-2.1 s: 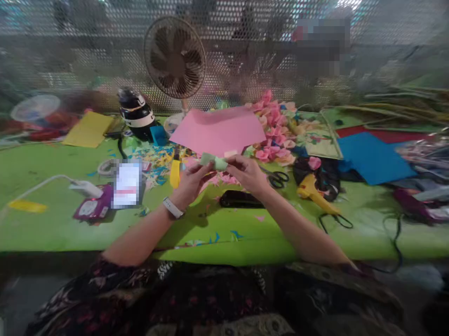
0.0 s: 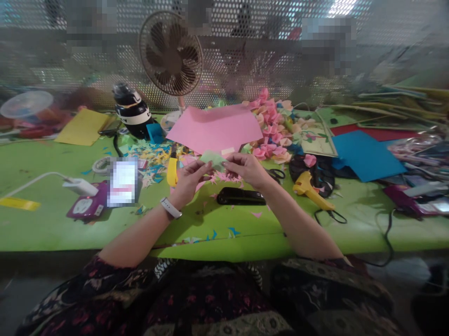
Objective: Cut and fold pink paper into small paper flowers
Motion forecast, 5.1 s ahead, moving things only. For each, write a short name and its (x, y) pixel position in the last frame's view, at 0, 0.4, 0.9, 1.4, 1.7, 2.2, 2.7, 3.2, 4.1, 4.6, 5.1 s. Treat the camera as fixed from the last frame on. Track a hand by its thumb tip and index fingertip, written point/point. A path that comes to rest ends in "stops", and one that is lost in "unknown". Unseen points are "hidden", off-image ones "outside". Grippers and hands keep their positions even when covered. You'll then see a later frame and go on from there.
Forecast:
light green paper piece: (213, 161) (213, 162) (214, 161) (211, 166) (206, 166) (214, 168) (212, 171) (215, 180) (223, 176) stops
small pale peach paper piece: (227, 151) (227, 151) (227, 151) (227, 151) (227, 151) (227, 151) (227, 151) (223, 150) (209, 163) (206, 161) (202, 157)
black-handled scissors: (274, 175) (274, 175) (274, 175) (274, 175) (274, 175) (274, 175) (274, 175) (274, 175) (274, 175) (273, 172) (237, 159)
left hand: (212, 163)/(209, 168) (210, 160)/(211, 168) (208, 160)/(207, 163) (209, 161)/(213, 162) (211, 162)/(207, 165) (217, 166)/(212, 165) (213, 172)/(209, 168) (213, 173)/(209, 178) (215, 167)/(209, 163) (214, 166)/(209, 166) (211, 162)/(207, 165)
right hand: (219, 164)/(224, 169) (217, 166)/(226, 171) (224, 154)/(228, 165) (222, 169)/(214, 167) (254, 144)/(247, 140) (235, 170)/(226, 165) (255, 152)/(253, 155) (225, 149)/(229, 152) (287, 170)/(285, 169) (280, 178)/(283, 177) (238, 169)/(245, 169)

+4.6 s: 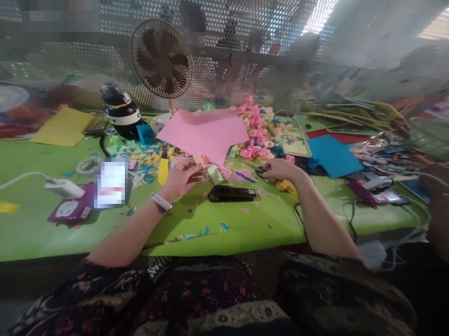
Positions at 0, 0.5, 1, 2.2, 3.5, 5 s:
black-handled scissors: (258, 169) (227, 155) (217, 166) (215, 168) stops
right hand: (265, 176)/(267, 175) (228, 167)/(234, 167) (223, 183)/(229, 180) (218, 186)/(227, 184) (217, 186)/(228, 184) (216, 182)/(227, 186)

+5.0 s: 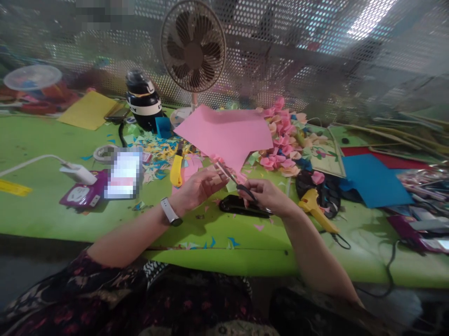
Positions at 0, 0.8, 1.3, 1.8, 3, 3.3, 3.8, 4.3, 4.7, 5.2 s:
small pale peach paper piece: (221, 172) (218, 174) (218, 173) (219, 173) (224, 174) (227, 175) (238, 180) (236, 181) (233, 176) (234, 180)
black-handled scissors: (238, 185) (283, 181) (285, 186) (278, 186) (284, 190) stops
blue-handled needle tool: hidden (261, 187) (261, 187) (261, 187) (246, 180) (252, 174) (255, 190) (254, 186) (250, 190) (260, 188)
left hand: (220, 173)/(223, 171) (221, 177)/(219, 175) (223, 178)/(223, 177) (223, 177)/(226, 171) (224, 177)/(223, 167) (226, 178)/(226, 175) (232, 189)/(235, 180) (231, 185)/(235, 177) (227, 180)/(228, 176) (234, 188)/(230, 191)
right hand: (233, 194)/(243, 198) (282, 182)/(287, 183) (284, 186)/(286, 185) (281, 180)/(285, 184) (240, 182)/(241, 183) (254, 175)/(249, 173) (237, 192)/(237, 196) (236, 187)/(238, 196) (234, 186)/(238, 192) (242, 184)/(241, 186)

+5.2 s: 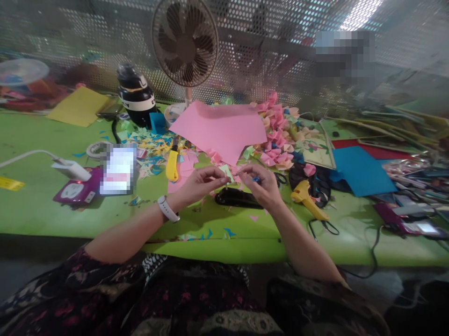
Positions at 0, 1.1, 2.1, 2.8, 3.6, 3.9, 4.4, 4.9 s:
blue-handled needle tool: (254, 180) (244, 178) (246, 183) hidden hidden (238, 179) (242, 182) (241, 182)
left hand: (229, 180)/(226, 183) (225, 172)/(225, 171) (224, 174)/(224, 175) (226, 175)/(225, 174) (226, 179)/(226, 176) (222, 171)/(217, 173) stops
right hand: (237, 175)/(236, 178) (239, 170)/(243, 181) (231, 175)/(237, 190) (233, 172)/(234, 187) (231, 177)/(235, 194) (226, 181)/(225, 175) (232, 177)/(229, 186) (231, 177)/(223, 176)

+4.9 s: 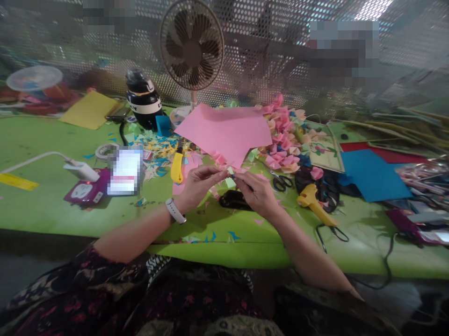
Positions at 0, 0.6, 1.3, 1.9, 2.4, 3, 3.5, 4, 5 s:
blue-handled needle tool: (246, 185) (246, 184) (246, 185) (245, 185) (245, 185) (245, 185) (254, 179) (249, 185) hidden
left hand: (227, 174)/(224, 173) (229, 174)/(225, 173) (228, 175)/(226, 173) (229, 176)/(226, 176) (230, 177)/(227, 176) (225, 172)/(220, 173) (223, 167)/(220, 170) (230, 177)/(229, 178) (235, 182)/(235, 179)
right hand: (236, 180)/(228, 178) (236, 180)/(227, 176) (235, 181)/(226, 180) (234, 182)/(229, 185) (235, 181)/(227, 179) (233, 182)/(229, 180) (240, 179)/(240, 178) (229, 187)/(227, 187) unknown

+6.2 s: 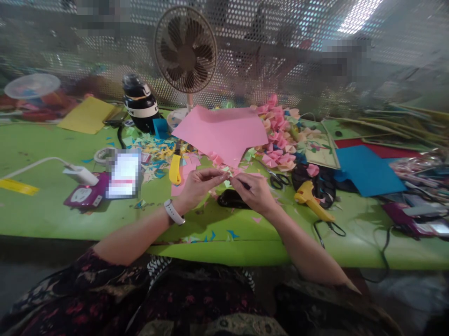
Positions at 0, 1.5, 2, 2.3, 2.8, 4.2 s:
right hand: (230, 179)/(234, 190) (226, 183)/(225, 181) stops

